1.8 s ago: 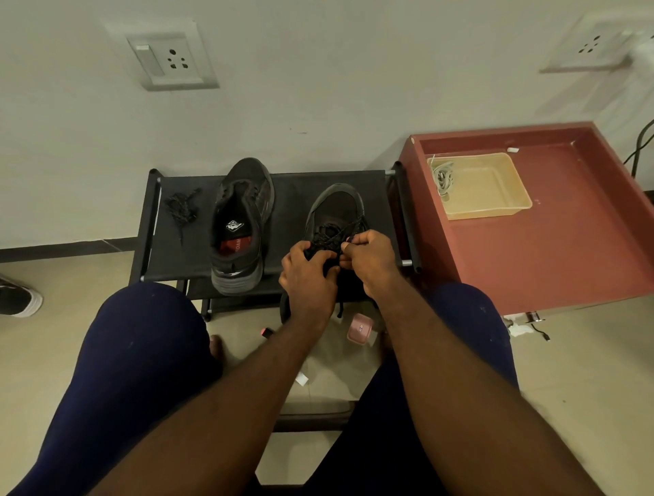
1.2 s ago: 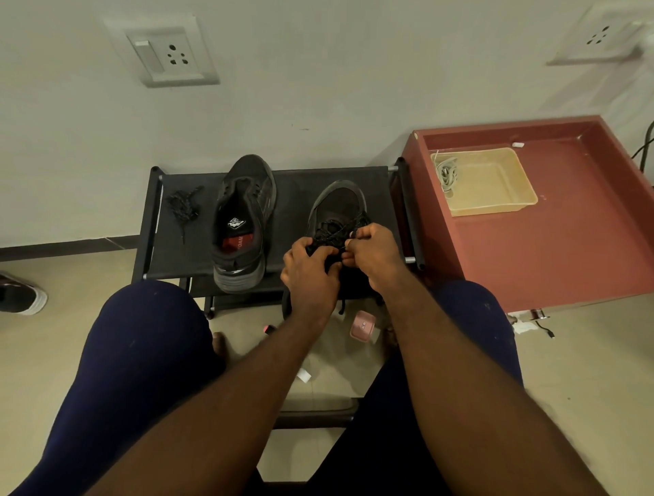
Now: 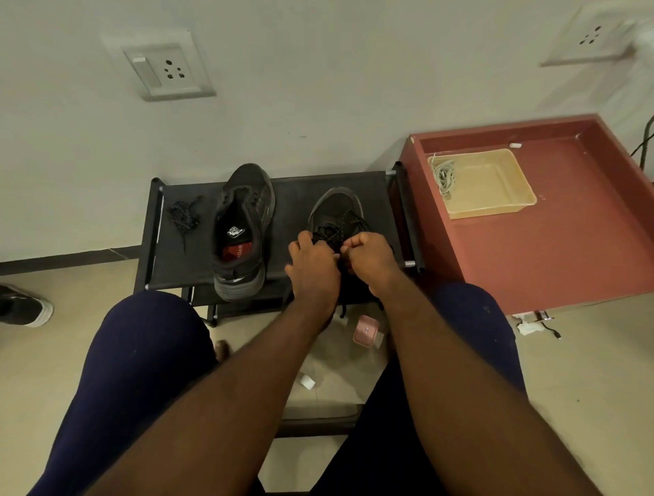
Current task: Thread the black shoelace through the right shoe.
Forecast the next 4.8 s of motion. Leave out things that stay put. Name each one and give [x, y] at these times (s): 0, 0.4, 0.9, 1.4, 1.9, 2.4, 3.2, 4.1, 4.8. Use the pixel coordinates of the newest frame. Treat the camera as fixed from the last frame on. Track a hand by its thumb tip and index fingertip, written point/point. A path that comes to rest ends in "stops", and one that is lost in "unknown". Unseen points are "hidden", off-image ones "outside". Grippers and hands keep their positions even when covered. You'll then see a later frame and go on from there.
black sneaker: [335, 240] [322, 268] [318, 272] [317, 275] [316, 274] [317, 274] [321, 267] stops
black shoelace: [337, 234] [334, 231] [312, 227] [311, 234] [318, 196] [350, 175] [327, 232] [317, 237] [324, 244]
left hand: [334, 251]/[327, 252] [323, 232]/[319, 245] [310, 158]/[305, 172] [312, 202]/[312, 224] [329, 87]/[339, 119] [335, 103]/[327, 114] [315, 263]/[312, 242] [311, 263]/[302, 246] [306, 289]/[310, 268]
right hand: [344, 253]/[343, 251] [327, 251]/[331, 252] [323, 244]/[332, 240] [318, 257]/[327, 242] [323, 251]/[325, 243] [323, 239]/[335, 205] [367, 238]/[362, 236] [336, 269]/[337, 260] [353, 280]/[355, 266]

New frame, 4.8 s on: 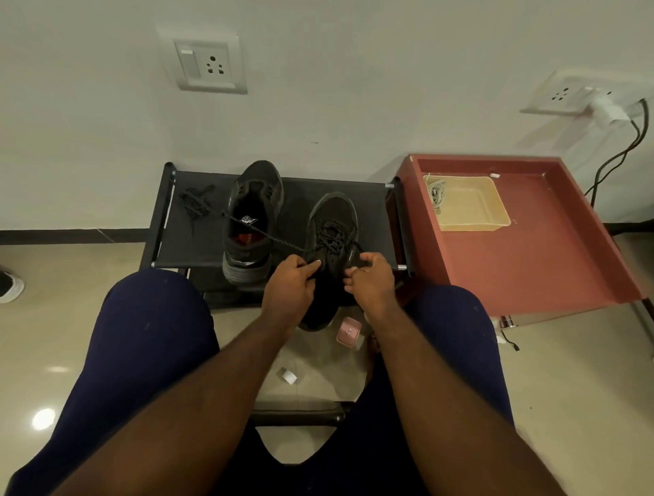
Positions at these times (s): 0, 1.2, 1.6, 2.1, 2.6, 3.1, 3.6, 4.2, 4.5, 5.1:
black shoelace: [331, 239] [330, 238] [329, 240] [309, 247] [305, 247] [305, 245] [301, 244] [308, 247] [310, 246] [305, 244]
left hand: [312, 278]/[316, 260] [312, 274]/[316, 254] [310, 276]/[312, 262] [308, 273]/[312, 266] [309, 269]/[310, 266] [309, 268]/[311, 263] [310, 266]/[311, 264] [309, 272]/[309, 267] [308, 271]/[307, 271] [308, 267]/[306, 265]
right hand: [354, 274]/[356, 262] [418, 213]/[419, 207] [355, 248]/[350, 251] [318, 247]/[321, 248] [316, 245]/[317, 250] [317, 242]/[316, 249] [316, 247]/[314, 252] [320, 246]/[319, 248] [321, 248]/[323, 246] [318, 246]/[316, 248]

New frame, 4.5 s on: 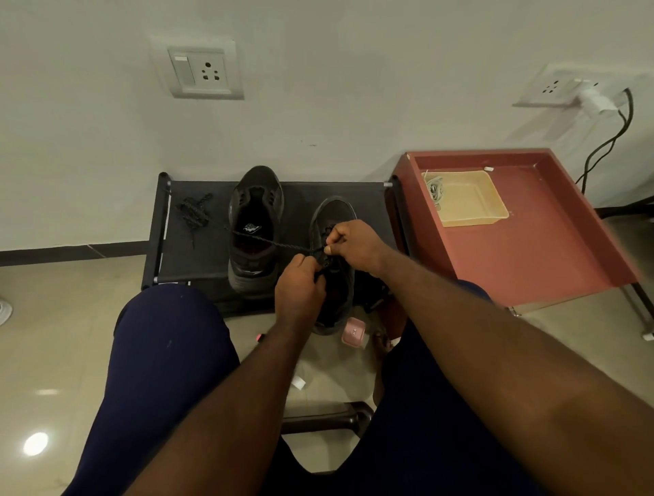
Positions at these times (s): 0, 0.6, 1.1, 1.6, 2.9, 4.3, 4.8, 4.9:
black shoelace: [317, 251] [312, 249] [314, 251] [314, 251] [329, 234] [328, 233] [322, 234] [323, 235]
left hand: [318, 276]/[317, 276] [317, 272]/[315, 270] [316, 275]/[317, 274] [315, 279]/[316, 278] [323, 267]/[324, 249] [328, 259]/[320, 248] stops
right hand: [329, 251]/[331, 250] [325, 250]/[323, 252] [327, 249]/[328, 251] [327, 248]/[329, 251] [334, 261]/[331, 252] [363, 219]/[365, 227] [330, 258]/[325, 263] [330, 261]/[326, 261]

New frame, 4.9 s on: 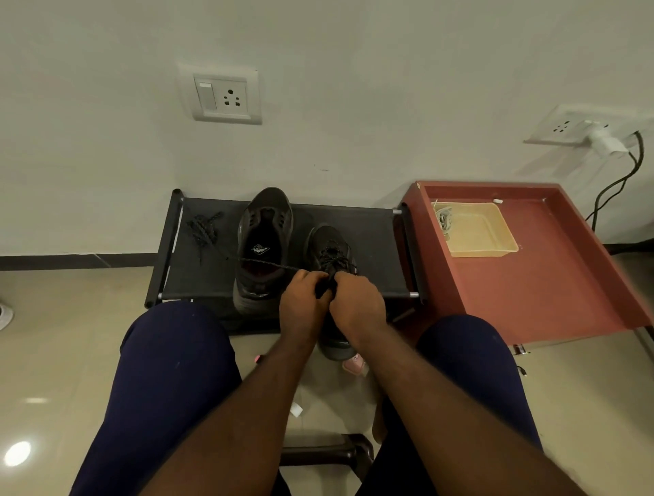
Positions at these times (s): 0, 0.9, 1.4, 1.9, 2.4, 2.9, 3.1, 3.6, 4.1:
black shoelace: [331, 261] [333, 266] [337, 264] [337, 266] [339, 264] [336, 267] [339, 268] [344, 270] [344, 270]
right hand: [337, 287]/[333, 288] [347, 294]/[351, 310] [384, 271]/[383, 276] [352, 297]/[371, 295] [385, 274]/[377, 275] [345, 287]/[355, 305] [352, 300]/[371, 307] [371, 277]/[374, 286] [369, 288]/[378, 296]

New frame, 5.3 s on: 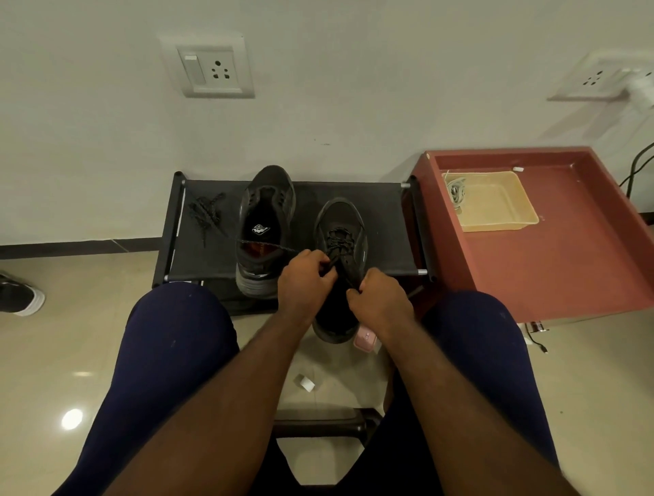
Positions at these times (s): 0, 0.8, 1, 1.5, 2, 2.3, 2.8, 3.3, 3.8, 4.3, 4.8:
black shoelace: [340, 248] [338, 229] [349, 239] [337, 229] [336, 228] [333, 228] [334, 228] [334, 231] [334, 239] stops
left hand: [333, 267]/[326, 261] [325, 235]/[322, 230] [338, 255]/[341, 223] [299, 236]/[307, 210] [311, 224]/[318, 228] [362, 263]/[368, 241] [348, 257]/[352, 256] [333, 252]/[332, 253] [349, 261]/[346, 264] [355, 262]/[347, 267] [345, 255]/[344, 253]
right hand: [350, 287]/[362, 287] [364, 247]/[356, 256] [354, 255]/[346, 259] [385, 251]/[372, 243] [383, 253]/[371, 245] [366, 254]/[368, 258] [360, 252]/[358, 257] [353, 249]/[352, 245] [358, 267]/[358, 261] [359, 266]/[354, 258] [362, 255]/[352, 256]

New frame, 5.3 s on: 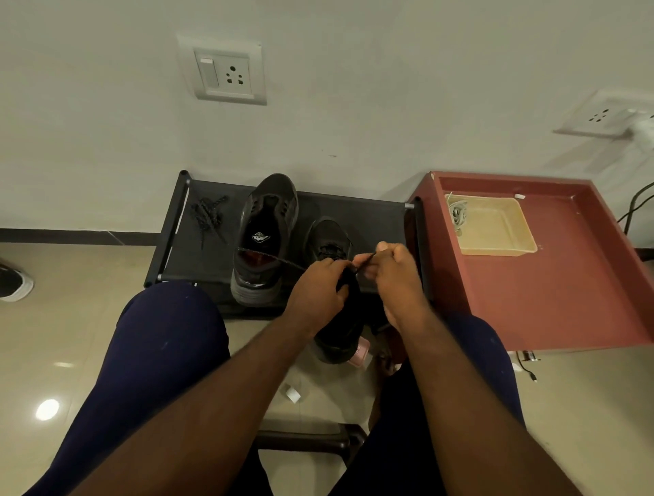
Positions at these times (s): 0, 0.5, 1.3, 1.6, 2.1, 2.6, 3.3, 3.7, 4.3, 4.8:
black sneaker: [340, 291] [338, 289] [336, 288] [334, 287] [339, 270] [335, 283] [335, 283] [335, 283] [335, 283] [338, 276]
black shoelace: [347, 258] [338, 255] [338, 256] [340, 255] [339, 243] [342, 251] [335, 247] [338, 239] [343, 248] [339, 249]
left hand: [346, 283]/[349, 259] [342, 281]/[346, 262] [329, 280]/[331, 252] [327, 275]/[322, 254] [327, 261]/[322, 257] [336, 251]/[323, 249] [291, 225]/[298, 206] [368, 267]/[373, 262] [334, 252]/[338, 246] [357, 278]/[340, 288]
right hand: [380, 245]/[370, 251] [356, 283]/[360, 292] [350, 272]/[355, 295] [395, 241]/[393, 242] [411, 233]/[425, 242] [392, 253]/[383, 264] [398, 240]/[385, 251] [364, 247]/[350, 271] [395, 249]/[382, 255] [393, 240]/[380, 249]

